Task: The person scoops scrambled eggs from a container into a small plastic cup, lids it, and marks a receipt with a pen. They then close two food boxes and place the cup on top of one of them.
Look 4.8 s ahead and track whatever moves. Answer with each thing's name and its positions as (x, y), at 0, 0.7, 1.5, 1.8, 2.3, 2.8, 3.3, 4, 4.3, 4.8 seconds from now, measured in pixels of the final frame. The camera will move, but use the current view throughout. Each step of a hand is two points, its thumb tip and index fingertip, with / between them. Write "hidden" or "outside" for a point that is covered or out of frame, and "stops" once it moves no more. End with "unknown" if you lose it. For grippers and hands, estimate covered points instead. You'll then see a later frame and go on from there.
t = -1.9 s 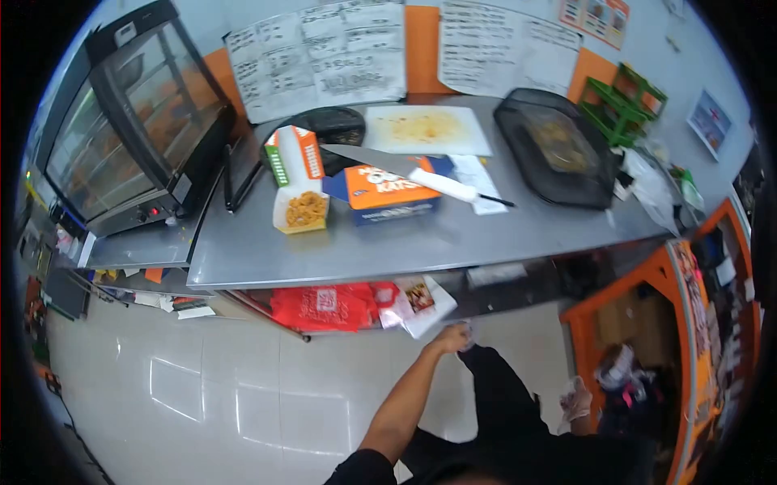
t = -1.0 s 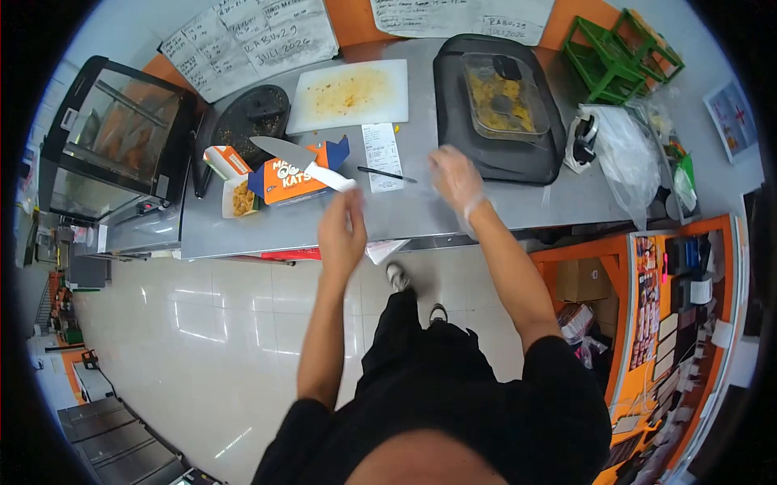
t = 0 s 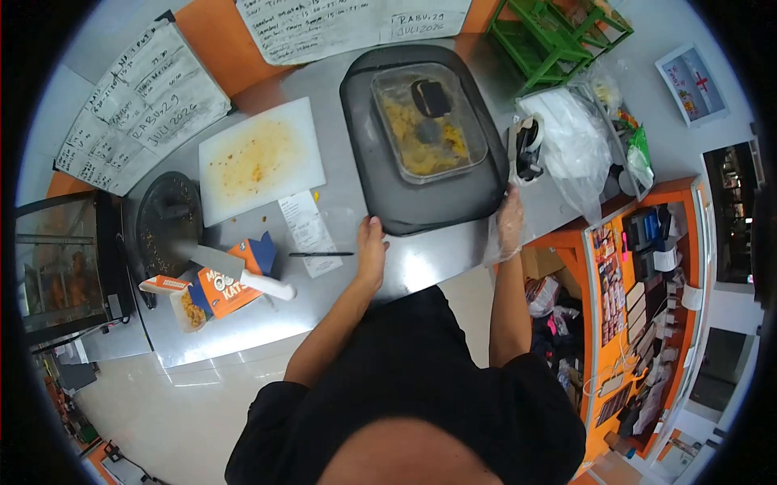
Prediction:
black mesh food cover: (422, 136) (462, 6) (408, 20) stops
gray measuring scoop: (429, 131) (429, 131) (418, 123) (419, 95) (410, 143) (425, 162) (430, 161) (432, 155) (448, 139) (461, 128)
left hand: (373, 217)/(380, 218) (357, 13)/outside (441, 180)/(406, 144) (435, 183)/(405, 148) (434, 183)/(402, 149) (434, 180)/(403, 146) (431, 172)/(402, 149) (428, 163)/(407, 143) (428, 162)/(408, 141) (377, 214)/(341, 187)
right hand: (514, 191)/(508, 189) (555, 109)/(555, 101) (432, 146)/(428, 144) (422, 111)/(416, 112) (429, 153)/(422, 148) (444, 162)/(446, 169) (451, 156)/(457, 162) (451, 152)/(462, 159) (467, 141)/(476, 151) (483, 126)/(480, 136)

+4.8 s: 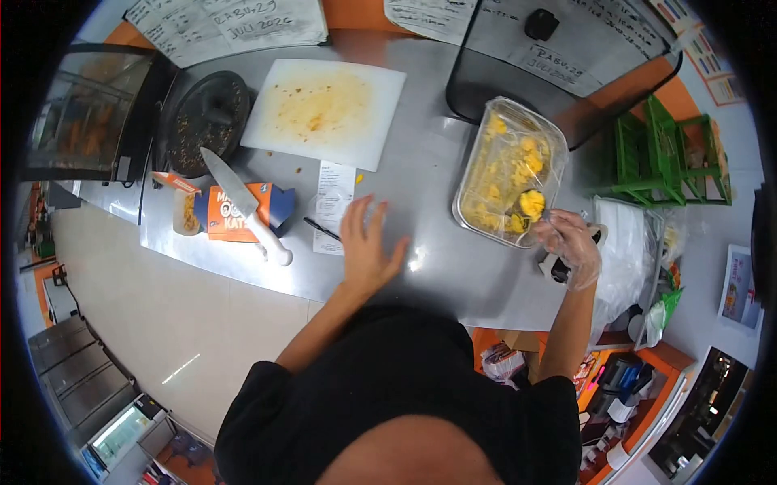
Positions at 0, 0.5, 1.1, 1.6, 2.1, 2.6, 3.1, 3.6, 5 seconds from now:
gray measuring scoop: (532, 204) (382, 215) (375, 215) (519, 217) (531, 172) (533, 150) (505, 179) (507, 210) (480, 211)
left hand: (404, 240)/(386, 199) (377, 240)/(342, 205) (378, 240)/(343, 203) (392, 245)/(355, 209) (475, 231)/(478, 196) (477, 230)/(478, 197) (477, 229)/(478, 195) (477, 230)/(477, 191) (475, 231)/(468, 189)
right hand: (552, 215)/(543, 221) (398, 240)/(396, 240) (389, 255)/(386, 234) (513, 254)/(517, 237) (519, 203)/(526, 193) (516, 182)/(533, 172) (514, 208)/(515, 206) (524, 232)/(523, 224) (507, 221)/(513, 232)

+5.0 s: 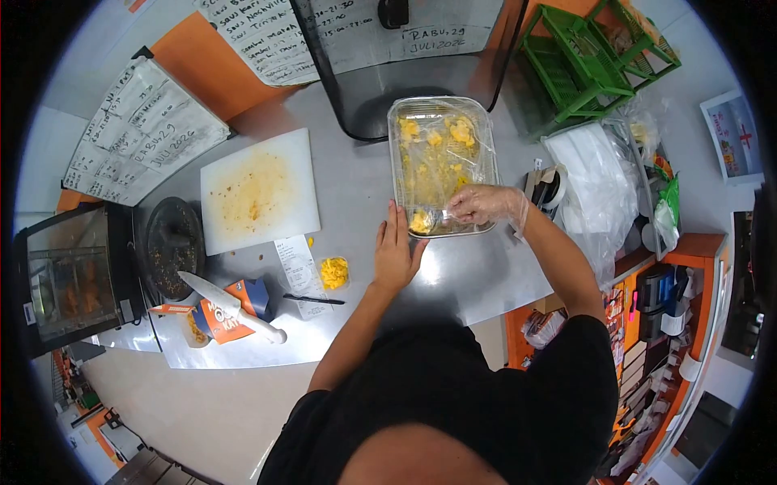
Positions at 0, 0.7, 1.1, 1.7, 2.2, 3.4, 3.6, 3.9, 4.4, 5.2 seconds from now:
black mesh food cover: (410, 55) (410, 55) (410, 55) (410, 55) (410, 55) (424, 45) (430, 37) (449, 76) (427, 194) (417, 178)
gray measuring scoop: (422, 221) (420, 233) (335, 262) (329, 278) (366, 236) (454, 208) stops
small clear plastic cup: (334, 273) (334, 273) (330, 277) (334, 277) (330, 278) (320, 339) (310, 352) (296, 341) (290, 334) (284, 339)
left hand: (425, 241)/(399, 208) (362, 291)/(333, 273) (347, 290)/(303, 271) (348, 294)/(307, 273) (351, 294)/(303, 275) (337, 343)/(299, 336) (326, 349)/(287, 355) (315, 339)/(275, 347) (308, 334)/(268, 341) (301, 337)/(264, 341)
right hand: (450, 217)/(461, 224) (442, 251)/(438, 254) (362, 293)/(347, 276) (361, 307)/(346, 288) (392, 277)/(383, 260) outside outside (554, 57)/(559, 40) (471, 300)/(464, 310) (395, 305)/(399, 302)

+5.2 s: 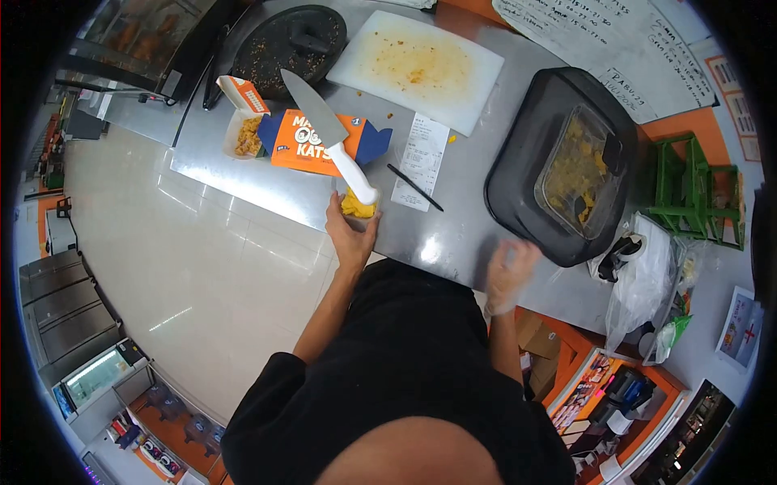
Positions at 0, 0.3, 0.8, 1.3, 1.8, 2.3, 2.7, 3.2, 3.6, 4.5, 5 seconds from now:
small clear plastic cup: (359, 205) (368, 206) (376, 211) (370, 213) (372, 214) (276, 248) (254, 218) (261, 192) (224, 186) (225, 136) (225, 136)
small clear plastic lid: hidden hidden (401, 219) (369, 211) (370, 213) (268, 247) (250, 217) (258, 191) (222, 185) (225, 134) (225, 134)
left hand: (378, 214)/(335, 192) (384, 219)/(338, 193) (357, 216)/(349, 202) (351, 205)/(354, 195) (354, 207)/(357, 200) (263, 237)/(294, 221) (241, 219)/(250, 201) (251, 191)/(256, 185) (209, 189)/(218, 184) (205, 166)/(206, 167) (339, 272)/(345, 271)
right hand: (505, 242)/(511, 242) (434, 176)/(424, 165) (419, 204)/(415, 203) (391, 200)/(395, 202) (388, 203)/(388, 207) (392, 220)/(388, 227) (405, 205)/(402, 209) (416, 203)/(412, 207) (424, 197)/(420, 199) (436, 208)/(438, 204) (460, 223)/(461, 215)

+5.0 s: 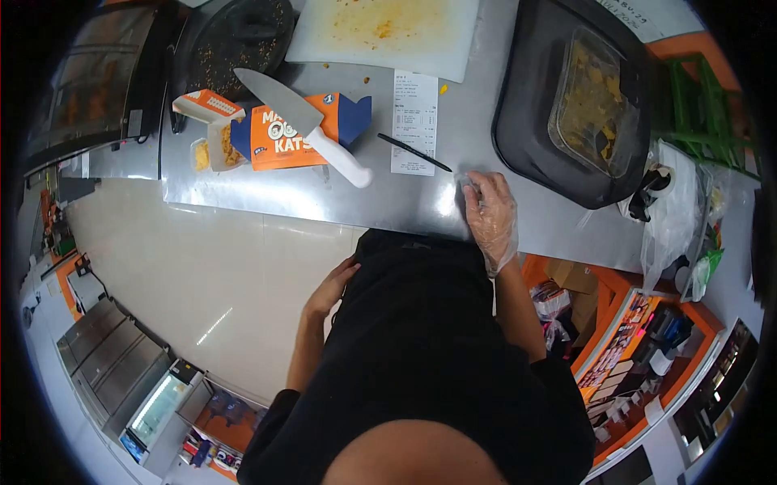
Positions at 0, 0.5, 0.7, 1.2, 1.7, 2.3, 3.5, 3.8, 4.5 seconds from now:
white-handled kitchen knife: (308, 129) (308, 129) (308, 129) (308, 129) (308, 129) (292, 114) (430, 40) stops
small clamshell box of fried chicken: (222, 138) (222, 138) (222, 138) (227, 150) (234, 199) (245, 183) (225, 142) (238, 163) (231, 159)
left hand: (355, 262)/(362, 255) (275, 233)/(271, 219) (196, 165)/(183, 155) (189, 142)/(181, 124) (198, 209)/(189, 190) (196, 182)/(191, 170) (224, 146)/(218, 138) (212, 129)/(202, 118) (193, 238)/(190, 234)
right hand: (472, 186)/(473, 178) (387, 168)/(385, 158) (277, 188)/(278, 177) (201, 133)/(204, 103) (217, 201)/(205, 181) (266, 174)/(264, 159) (368, 113)/(381, 95) (329, 140)/(344, 129) (200, 216)/(204, 215)

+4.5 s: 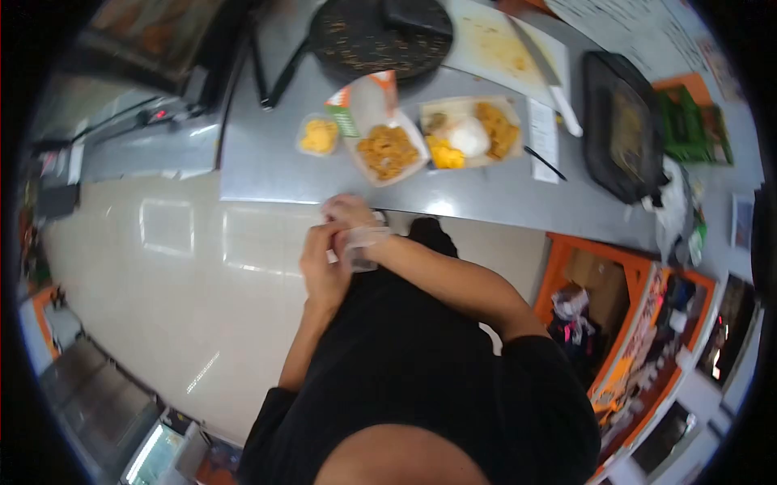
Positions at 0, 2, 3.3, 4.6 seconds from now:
black pen: (545, 164) (545, 164) (588, 174) (568, 161)
left hand: (341, 233)/(342, 226) (178, 133)/(174, 134) (549, 181)/(549, 165) (540, 180)/(546, 167)
right hand: (322, 211)/(322, 212) (473, 321)/(468, 320) (566, 163)/(572, 158) (553, 143)/(558, 143)

